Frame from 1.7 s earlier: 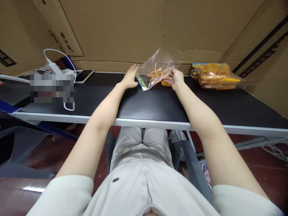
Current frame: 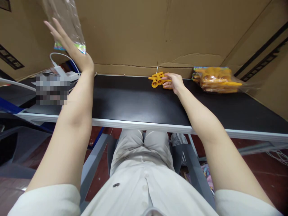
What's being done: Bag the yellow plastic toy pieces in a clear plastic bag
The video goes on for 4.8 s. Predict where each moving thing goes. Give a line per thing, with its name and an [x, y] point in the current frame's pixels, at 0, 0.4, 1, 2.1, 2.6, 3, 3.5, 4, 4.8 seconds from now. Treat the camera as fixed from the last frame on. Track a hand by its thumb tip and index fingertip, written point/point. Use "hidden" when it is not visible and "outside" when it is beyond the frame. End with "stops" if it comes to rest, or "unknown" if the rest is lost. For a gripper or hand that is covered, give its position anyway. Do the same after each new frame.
clear plastic bag with colorful header: [68, 25] [98, 59] [95, 64] hidden [87, 69] [87, 70] stops
left hand: [78, 42]/[52, 25] [112, 83]/[100, 67] [117, 84]/[110, 74] unknown
right hand: [165, 75]/[164, 75] [163, 77]/[162, 77] [161, 78]/[159, 79] [159, 79]/[158, 80] [159, 80]/[158, 81] [162, 85]/[162, 87] [162, 86]/[161, 87] [195, 73]/[185, 73] [209, 64]/[192, 72]

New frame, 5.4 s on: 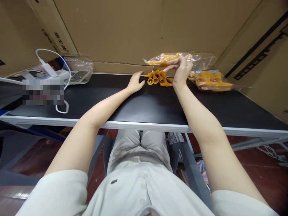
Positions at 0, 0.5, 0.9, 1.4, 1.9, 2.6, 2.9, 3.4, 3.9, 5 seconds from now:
clear plastic bag with colorful header: [176, 60] [159, 70] [149, 67] [150, 74] [151, 73] [149, 71] [147, 70] [145, 63] [147, 55] [158, 59]
bunch of yellow plastic toy pipes: [166, 59] [153, 71] [149, 69] [150, 75] [151, 74] [149, 73] [147, 72] [146, 67] [145, 69] [137, 79]
left hand: [143, 82]/[145, 72] [144, 80]/[145, 76] [137, 74]/[141, 69] [140, 84]/[140, 80] [138, 79]/[140, 80] [139, 74]/[140, 72] [138, 70]/[139, 72] [139, 63]/[139, 64] [138, 66]/[140, 51] [131, 53]/[137, 77]
right hand: [187, 47]/[171, 65] [164, 55]/[157, 70] [158, 64]/[154, 63] [150, 83]/[150, 72] [148, 80]/[146, 77] [154, 63]/[153, 72] [150, 63]/[149, 68] [151, 54]/[147, 57] [154, 39]/[153, 42] [180, 37]/[163, 52]

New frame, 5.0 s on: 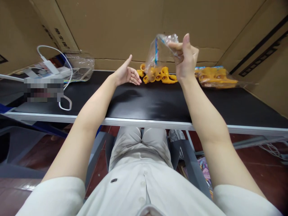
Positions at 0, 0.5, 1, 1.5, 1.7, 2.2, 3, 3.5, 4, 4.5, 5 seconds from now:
clear plastic bag with colorful header: [160, 54] [162, 38] [147, 37] [147, 51] [149, 56] [147, 56] [157, 46] [160, 60] [150, 57] [151, 62] [151, 67]
left hand: [133, 49]/[138, 74] [133, 44]/[145, 73] [135, 49]/[135, 54] [130, 48]/[131, 56] [130, 52]/[129, 53] [130, 52]/[124, 56] [138, 55]/[131, 60] [135, 50]/[130, 58] [138, 53]/[132, 61] [137, 51]/[131, 62] [135, 50]/[131, 63]
right hand: [183, 30]/[165, 47] [174, 43]/[158, 50] [156, 54]/[154, 64] [156, 58]/[156, 69] [159, 56]/[159, 67] [165, 47]/[159, 61] [166, 49]/[165, 59] [173, 48]/[168, 58] [163, 51]/[162, 62] [165, 49]/[163, 61] [161, 55]/[165, 65]

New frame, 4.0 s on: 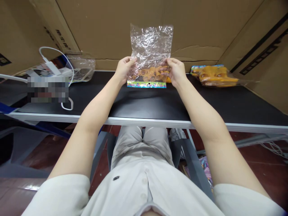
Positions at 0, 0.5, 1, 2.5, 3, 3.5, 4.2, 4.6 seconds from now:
clear plastic bag with colorful header: [150, 56] [152, 62] [151, 66] [146, 63] [145, 65] [146, 64] [161, 42] [160, 46]
right hand: [164, 50]/[162, 61] [165, 48]/[163, 60] [161, 54]/[166, 65] [158, 62]/[161, 68] [158, 68]/[160, 67] [158, 64]/[160, 69] [171, 51]/[169, 59] [171, 53]/[169, 57]

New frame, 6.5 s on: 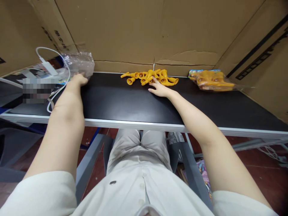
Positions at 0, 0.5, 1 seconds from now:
clear plastic bag with colorful header: [84, 57] [81, 62] [78, 66]

